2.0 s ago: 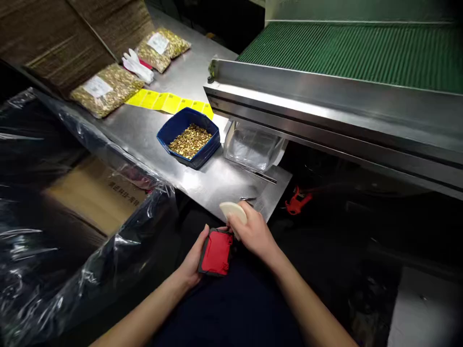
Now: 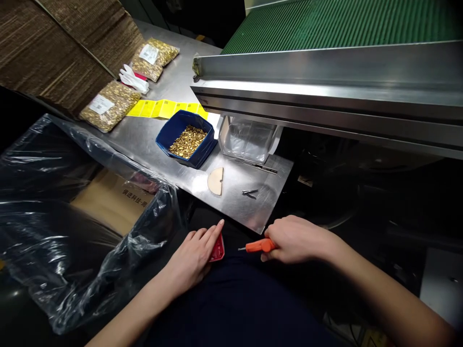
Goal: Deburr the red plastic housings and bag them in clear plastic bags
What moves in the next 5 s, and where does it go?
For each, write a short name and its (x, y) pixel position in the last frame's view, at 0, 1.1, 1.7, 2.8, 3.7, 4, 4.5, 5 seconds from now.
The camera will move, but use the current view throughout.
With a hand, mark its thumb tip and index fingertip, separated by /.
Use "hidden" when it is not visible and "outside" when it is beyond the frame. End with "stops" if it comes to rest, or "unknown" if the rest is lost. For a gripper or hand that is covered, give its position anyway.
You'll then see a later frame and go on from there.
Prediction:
red plastic housing with black trim: (216, 249) (216, 250) (241, 214) (241, 208) stops
orange air blow gun: (263, 246) (294, 192) hidden hidden hidden hidden (316, 199) (308, 185)
left hand: (214, 263)/(222, 224) (211, 241)/(214, 224) (239, 206)/(239, 193) (261, 246)/(267, 234) (347, 215)/(343, 220) (376, 181)/(366, 190) (314, 214)/(314, 205) (310, 189)/(311, 195)
right hand: (262, 260)/(279, 253) (305, 188)/(296, 178) (270, 172)/(266, 176) (296, 181)/(297, 183) (342, 207)/(338, 205) (311, 206)/(307, 203) (337, 173)/(327, 176) unknown

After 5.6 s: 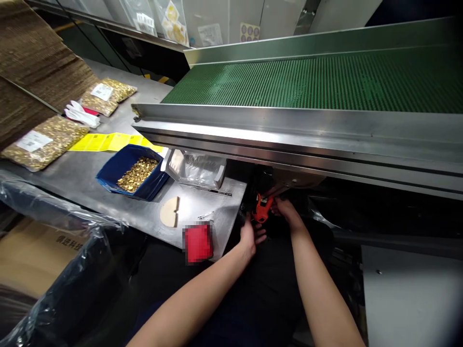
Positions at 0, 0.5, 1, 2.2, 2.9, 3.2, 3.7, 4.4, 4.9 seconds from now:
red plastic housing with black trim: (198, 243) (198, 243) (198, 243) (198, 243) (198, 243) (197, 245) (176, 289) (195, 286) (205, 285)
small clear plastic bag: hidden hidden hidden (247, 242) (182, 284) (153, 280) (174, 266) (186, 264) (191, 266)
left hand: (251, 215)/(261, 221) (203, 179)/(206, 179) (206, 166)/(204, 167) (229, 235)/(234, 232) (172, 278)/(151, 292) (144, 276)/(128, 306) (166, 261)/(155, 296) (180, 277)/(186, 271) (196, 287)/(202, 281)
right hand: (272, 197)/(271, 204) (297, 224)/(294, 225) (293, 231)/(292, 231) (258, 243)/(270, 267) (211, 272)/(214, 257) (199, 259)/(196, 265) (195, 304)/(189, 303) (194, 301)/(195, 308) (202, 293)/(204, 304)

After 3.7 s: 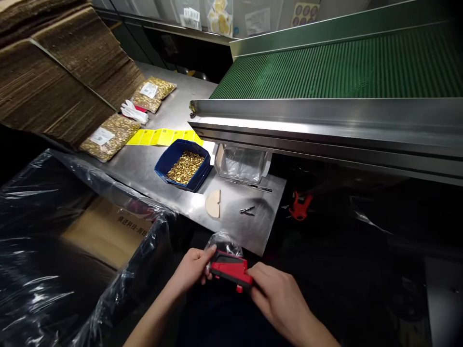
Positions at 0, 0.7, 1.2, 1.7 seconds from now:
red plastic housing with black trim: (231, 271) (249, 271) (257, 271) (256, 269)
small clear plastic bag: (224, 251) (242, 250) (245, 252) (261, 270)
left hand: (218, 245)/(210, 274) (237, 261)/(243, 256) (255, 272)/(262, 268) (266, 301)/(277, 269)
right hand: (251, 287)/(245, 285) (251, 284)/(251, 290) (256, 278)/(258, 288) (259, 275)/(260, 284)

